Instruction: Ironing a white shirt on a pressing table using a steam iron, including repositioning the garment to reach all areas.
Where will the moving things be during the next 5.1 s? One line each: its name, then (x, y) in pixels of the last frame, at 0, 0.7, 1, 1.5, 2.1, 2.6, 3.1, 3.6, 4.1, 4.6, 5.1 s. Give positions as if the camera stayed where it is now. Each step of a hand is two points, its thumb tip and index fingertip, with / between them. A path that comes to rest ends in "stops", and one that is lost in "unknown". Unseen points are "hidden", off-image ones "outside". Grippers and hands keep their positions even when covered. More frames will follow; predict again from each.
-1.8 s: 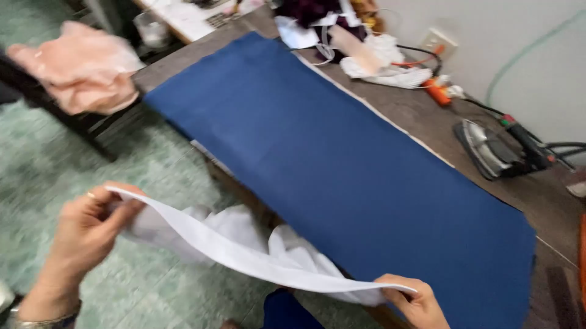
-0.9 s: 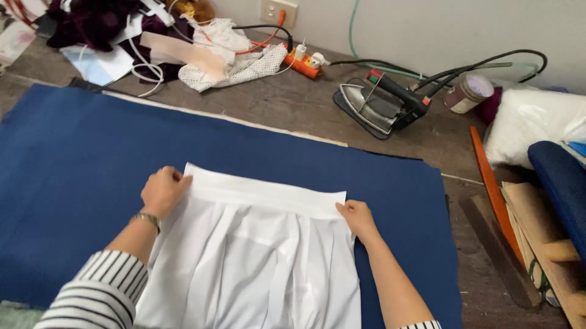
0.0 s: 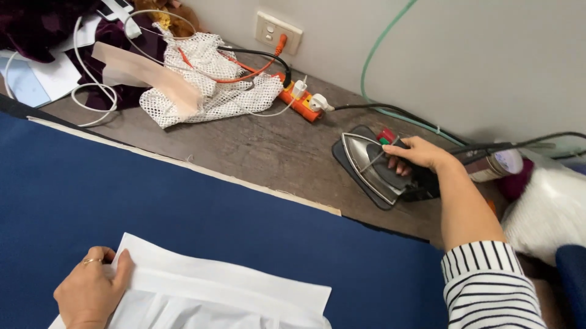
white shirt: (206, 306) outside outside outside outside outside outside outside outside outside outside
steam iron: (389, 167) (386, 242) (358, 253) (388, 278) (412, 281) (412, 315) (426, 305) (425, 305) (432, 302) (430, 301) (419, 307)
right hand: (382, 148)/(389, 158) (380, 227)/(393, 240) (342, 247)/(359, 251) (377, 257)/(413, 275) (406, 252)/(423, 275) (407, 283)/(434, 322) (428, 275)/(443, 304) (424, 281)/(442, 299) (439, 281)/(450, 301) (435, 278)/(448, 297) (413, 275)/(428, 305)

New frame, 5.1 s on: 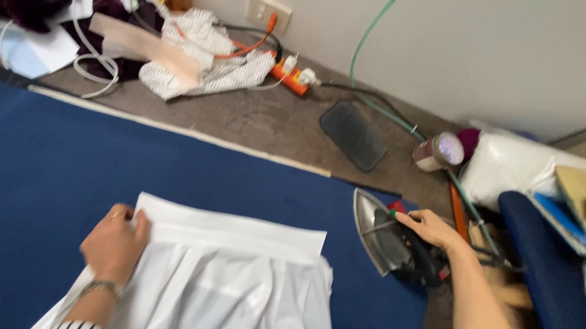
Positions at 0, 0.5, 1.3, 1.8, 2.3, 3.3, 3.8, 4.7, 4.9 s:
white shirt: (211, 283) (198, 254) (198, 249) hidden hidden (213, 300) (203, 298) (211, 294) (210, 293)
steam iron: (398, 242) (380, 218) (380, 218) (380, 218) (380, 218) (367, 225) (226, 219) (295, 233) (309, 223)
small tin can with lilac top: (438, 152) (436, 153) (418, 99) (444, 123) (439, 116) stops
left hand: (139, 213)/(131, 220) (133, 220)/(122, 229) (130, 220)/(120, 233) unknown
right hand: (394, 213)/(406, 236) (426, 145)/(463, 136) (412, 102)/(440, 74) (434, 114)/(468, 107) (452, 131)/(450, 129) (356, 211)/(370, 225) (190, 216)/(224, 215) (278, 227)/(304, 231) (295, 213)/(316, 221)

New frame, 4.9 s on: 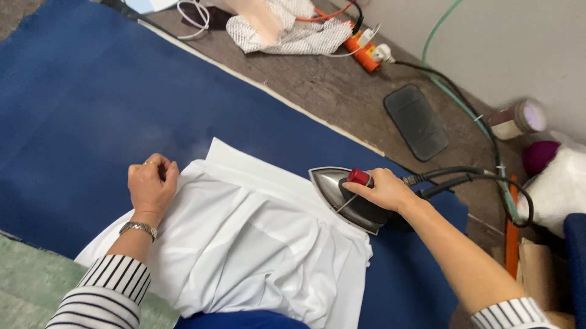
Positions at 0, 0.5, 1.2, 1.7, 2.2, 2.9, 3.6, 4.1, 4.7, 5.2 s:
white shirt: (252, 242) (248, 243) (274, 272) outside outside outside outside (161, 300) (244, 248) (248, 240)
steam iron: (357, 199) (423, 167) (431, 167) stops
left hand: (174, 166)/(167, 173) (178, 164)/(170, 174) (256, 219)/(254, 229) (243, 272)/(254, 259) outside outside/(214, 328) (24, 305)/(47, 285) outside (205, 152)/(199, 149) (217, 153)/(207, 154)
right hand: (348, 185)/(367, 197) (439, 132)/(438, 154) (278, 200)/(275, 202) outside outside outside outside outside (343, 230)/(349, 240) (455, 159)/(472, 161)

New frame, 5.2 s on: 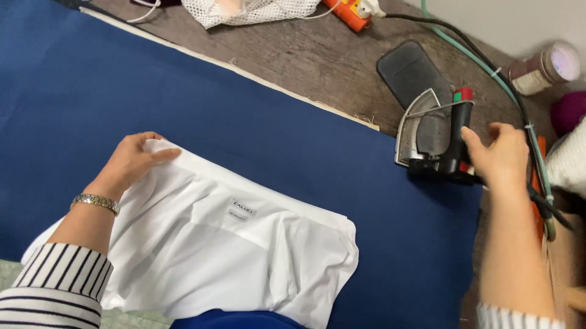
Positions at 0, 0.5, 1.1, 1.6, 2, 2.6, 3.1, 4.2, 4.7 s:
white shirt: (224, 242) (220, 247) (212, 249) (213, 245) (215, 242) (213, 248) (208, 245) (199, 252) (181, 285)
steam iron: (436, 137) (433, 141) (337, 211) (286, 197) (213, 169) (261, 198) (399, 180) (420, 134) (420, 134)
left hand: (179, 151)/(169, 154) (176, 153)/(169, 151) (180, 160)/(174, 156) (178, 149)/(168, 149) (153, 122)/(148, 140) (146, 160)/(138, 163) (142, 155)/(135, 164) (164, 166)/(158, 165) (144, 225)/(161, 204)
right hand: (463, 130)/(484, 130) (445, 101)/(445, 126) (334, 213)/(359, 209) (274, 196)/(304, 200) (198, 160)/(235, 165) (257, 196)/(297, 193) (399, 154)/(423, 180) (186, 186)/(192, 186) (210, 219)/(204, 218)

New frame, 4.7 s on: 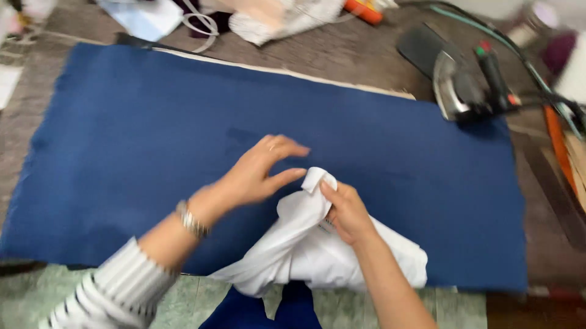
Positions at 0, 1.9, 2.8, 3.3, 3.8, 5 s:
white shirt: (311, 242) (532, 241) outside (300, 41) (322, 26) (305, 143)
left hand: (306, 175)/(309, 160) (400, 99)/(396, 104) unknown
right hand: (320, 182)/(311, 185) (404, 267)/(409, 268) outside (449, 88)/(458, 92) (525, 125)/(523, 121) (440, 173)/(442, 173)

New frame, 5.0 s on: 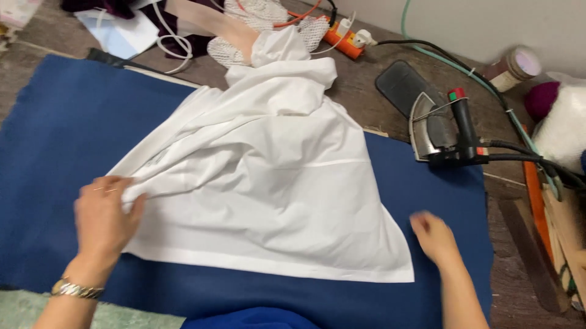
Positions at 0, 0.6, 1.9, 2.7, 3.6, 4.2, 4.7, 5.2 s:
white shirt: (270, 178) (261, 176) (262, 180) (267, 181) (258, 178) (264, 169) stops
left hand: (143, 200)/(139, 182) (245, 172)/(243, 170) (109, 217)/(97, 199) (133, 215)/(136, 195) (236, 185)/(234, 164) (252, 178)/(255, 160) (275, 188)/(270, 164) (272, 221)/(269, 189)
right hand: (409, 221)/(412, 221) (354, 166)/(357, 165) (402, 253)/(411, 259) (411, 239)/(418, 230) (378, 170)/(389, 158) (386, 170)/(390, 167) (325, 191)/(332, 171) (336, 226)/(347, 203)

